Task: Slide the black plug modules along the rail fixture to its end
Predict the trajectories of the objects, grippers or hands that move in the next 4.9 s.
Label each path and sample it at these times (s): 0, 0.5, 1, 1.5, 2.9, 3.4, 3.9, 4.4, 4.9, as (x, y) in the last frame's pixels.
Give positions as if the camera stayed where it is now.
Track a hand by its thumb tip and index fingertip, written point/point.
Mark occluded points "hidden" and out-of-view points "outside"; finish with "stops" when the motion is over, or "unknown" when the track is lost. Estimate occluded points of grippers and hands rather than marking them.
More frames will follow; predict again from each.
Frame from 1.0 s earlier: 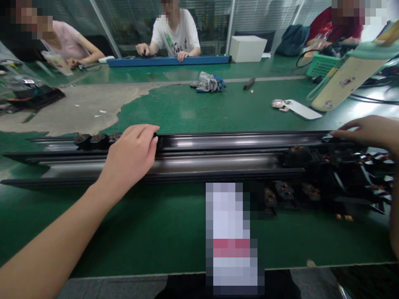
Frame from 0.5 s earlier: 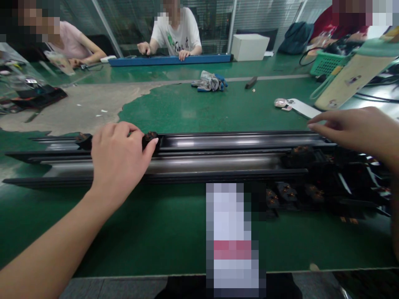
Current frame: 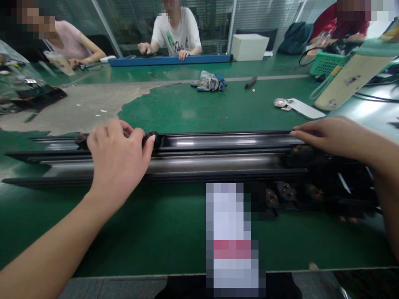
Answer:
black plug module: (152, 140) (154, 140) (166, 139) (176, 139) (189, 139) (196, 139) (210, 138) (226, 138) (241, 138)
left hand: (149, 139)/(141, 140) (154, 139)/(144, 143) (164, 142)/(159, 143) (167, 145)/(169, 141) (177, 148)/(180, 139) (186, 145)/(189, 145) (201, 142)/(200, 149) (216, 139)/(212, 151) (232, 138)/(228, 150)

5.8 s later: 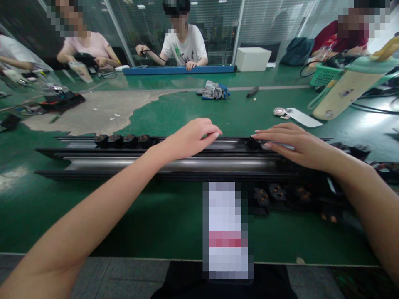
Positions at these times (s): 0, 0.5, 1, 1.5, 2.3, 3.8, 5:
black plug module: (253, 144) (254, 143) (255, 144) (260, 143) (262, 143) (270, 144) (280, 143)
left hand: (218, 136)/(220, 140) (164, 130)/(166, 133) (168, 139)/(162, 131) (166, 140)/(158, 145) stops
right hand: (267, 147)/(251, 138) (256, 143)/(250, 142) (255, 143)/(248, 142) (262, 144)/(254, 142) (265, 144)/(257, 142) (273, 145)/(269, 141) (273, 140)/(279, 139)

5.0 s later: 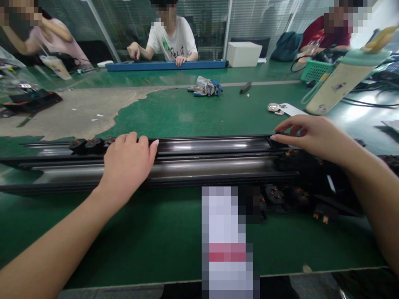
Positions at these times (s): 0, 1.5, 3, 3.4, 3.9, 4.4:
black plug module: (277, 140) (290, 139) (301, 140) (301, 140) (301, 140) (322, 139)
right hand: (271, 137)/(276, 136) (285, 139)/(293, 135) (288, 138)/(299, 135) (287, 138)/(299, 135) (288, 138)/(300, 136) (305, 137)/(322, 134)

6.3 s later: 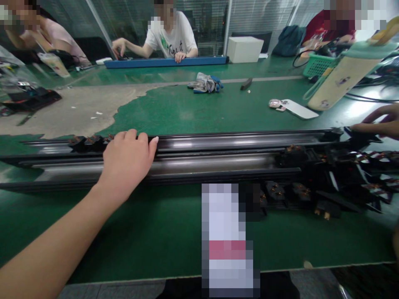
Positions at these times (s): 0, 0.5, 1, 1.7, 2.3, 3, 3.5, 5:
black plug module: hidden hidden hidden hidden (141, 142) (156, 142) (166, 142) (182, 141)
left hand: (155, 141)/(147, 144) (155, 140)/(147, 144) (143, 141)/(128, 139) (132, 136)/(129, 139) (148, 136)/(134, 140) (160, 137)/(152, 140) (167, 142)/(162, 140) (170, 143)/(180, 137)

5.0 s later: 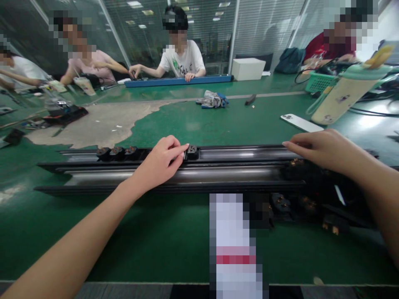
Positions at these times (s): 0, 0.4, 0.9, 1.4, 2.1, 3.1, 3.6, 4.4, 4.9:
black plug module: (193, 152) (195, 152) (201, 152) (208, 151) (217, 150) (237, 149) (246, 150) (259, 150) (264, 151)
left hand: (183, 154)/(191, 148) (183, 153)/(194, 148) (189, 153)/(198, 147) (196, 154)/(205, 148) (205, 153)/(214, 147) (225, 151)/(231, 154) (235, 150)/(241, 153) (247, 148)/(254, 153) (246, 146)/(256, 145)
right hand: (282, 145)/(296, 154) (284, 145)/(295, 153) (284, 144)/(294, 152) (282, 145)/(296, 153) (282, 145)/(295, 154) (280, 146)/(295, 155) (280, 147)/(293, 156) (278, 143)/(268, 141) (277, 147)/(259, 149)

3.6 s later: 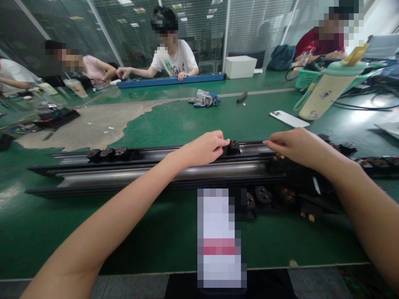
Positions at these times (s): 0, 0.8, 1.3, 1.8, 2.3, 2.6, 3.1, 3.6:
black plug module: (233, 147) (245, 147) (249, 148) (252, 148) (259, 148) (261, 147) (265, 147) (272, 145)
left hand: (222, 148)/(229, 150) (233, 145)/(241, 150) (232, 144)/(243, 142) (179, 135)/(180, 140) (150, 142)/(148, 140) (151, 147)/(143, 138) (155, 151)/(150, 146) (154, 153)/(149, 154)
right hand: (265, 144)/(277, 152) (261, 140)/(253, 138) (259, 144)/(244, 146) (265, 140)/(247, 147) (270, 135)/(257, 147) (258, 143)/(259, 143) (259, 144)/(264, 143) (264, 144)/(270, 140)

